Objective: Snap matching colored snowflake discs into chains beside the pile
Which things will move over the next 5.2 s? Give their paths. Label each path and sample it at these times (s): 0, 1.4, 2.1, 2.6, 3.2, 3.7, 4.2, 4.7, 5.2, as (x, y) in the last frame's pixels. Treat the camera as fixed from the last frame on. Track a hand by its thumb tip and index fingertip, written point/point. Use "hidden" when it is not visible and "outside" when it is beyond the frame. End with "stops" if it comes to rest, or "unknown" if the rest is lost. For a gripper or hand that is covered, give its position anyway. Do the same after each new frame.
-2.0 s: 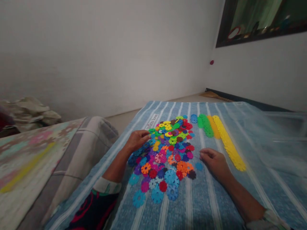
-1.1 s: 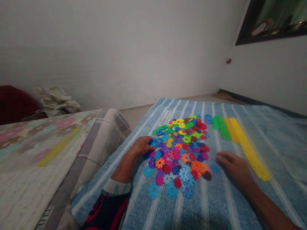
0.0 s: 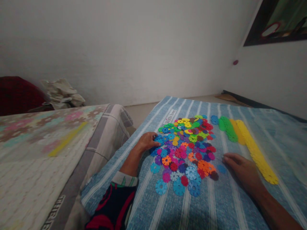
left hand: (160, 145)/(158, 138) (161, 139)/(161, 139) (159, 141)/(158, 138) (159, 142)/(158, 139) (159, 145)/(158, 138) (157, 143)/(158, 139) (152, 150)/(150, 150) (154, 152)/(152, 148) (159, 151)/(156, 146)
right hand: (224, 158)/(223, 157) (200, 160)/(196, 160) (155, 165)/(157, 153) (162, 158)/(166, 154) (165, 156)/(168, 153) (163, 158)/(166, 153) (156, 167)/(159, 161) stops

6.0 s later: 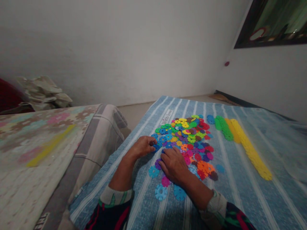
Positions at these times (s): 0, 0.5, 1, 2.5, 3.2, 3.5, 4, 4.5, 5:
blue snowflake disc: (155, 145) (158, 143) (157, 141) (212, 115) (211, 117) (213, 120) stops
left hand: (154, 150)/(157, 147) (157, 145)/(159, 145) (156, 141)/(157, 141) (208, 116)/(210, 117) (206, 119)/(206, 118) (204, 119)/(203, 119) (190, 127)/(188, 129) (189, 136)/(190, 136) (188, 138)/(188, 136)
right hand: (159, 162)/(161, 160) (158, 158)/(161, 158) (207, 148)/(204, 151) (208, 149)/(206, 151) (208, 149)/(206, 151) (208, 149)/(205, 151) (212, 148)/(208, 150) stops

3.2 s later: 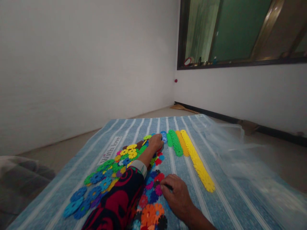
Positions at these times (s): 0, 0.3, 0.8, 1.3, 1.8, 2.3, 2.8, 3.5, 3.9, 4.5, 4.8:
left hand: (162, 142)/(162, 140) (158, 143)/(159, 143) (139, 162)/(139, 164) (139, 176)/(141, 174) (139, 179)/(139, 175) (135, 178)/(135, 175) (134, 182)/(130, 186) (130, 189)/(126, 192) (126, 180)/(118, 185) (154, 189)/(152, 197) (158, 193)/(157, 200)
right hand: (163, 186)/(160, 191) (162, 186)/(160, 191) (165, 185)/(161, 189) (165, 187)/(162, 191) (165, 188)/(163, 191) (165, 188)/(163, 191) (165, 187)/(162, 191) (165, 186)/(162, 190) (165, 187)/(163, 190) (161, 194)/(159, 192) (162, 194)/(163, 194)

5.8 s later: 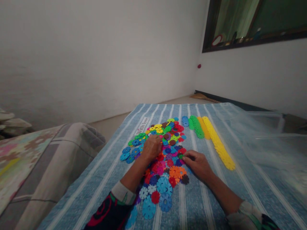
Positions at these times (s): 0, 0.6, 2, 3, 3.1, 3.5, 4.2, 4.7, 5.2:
left hand: (160, 143)/(161, 145) (162, 144)/(165, 141) (181, 159)/(183, 158) (150, 150)/(156, 149) (149, 149)/(153, 149) (148, 153)/(154, 153) (150, 150)/(157, 149) (150, 152)/(154, 154) (152, 152)/(152, 153)

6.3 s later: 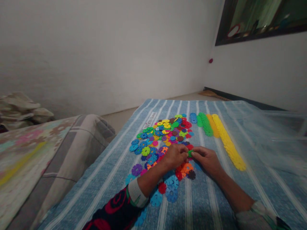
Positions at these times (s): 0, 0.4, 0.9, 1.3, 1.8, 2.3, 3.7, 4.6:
green snowflake disc: (190, 154) (190, 151) (193, 129) (200, 122) (199, 122) hidden hidden hidden
left hand: (187, 155)/(189, 157) (190, 154)/(189, 154) (191, 128)/(192, 130) (196, 123)/(198, 125) (195, 122)/(196, 123) (199, 126)/(199, 128) (149, 142)/(149, 144) (146, 147)/(148, 149)
right hand: (191, 153)/(190, 153) (191, 152)/(190, 153) (192, 146)/(192, 143) (191, 148)/(190, 147) (190, 148)/(189, 147) (191, 148)/(189, 147) (192, 150)/(191, 150) (193, 152)/(192, 151)

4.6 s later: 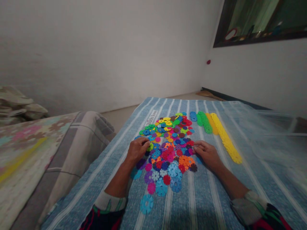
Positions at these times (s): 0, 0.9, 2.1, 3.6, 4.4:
right hand: (194, 147)/(192, 146) (194, 148)/(193, 146) (184, 162)/(183, 158) (186, 156)/(185, 159) (197, 117)/(194, 117)

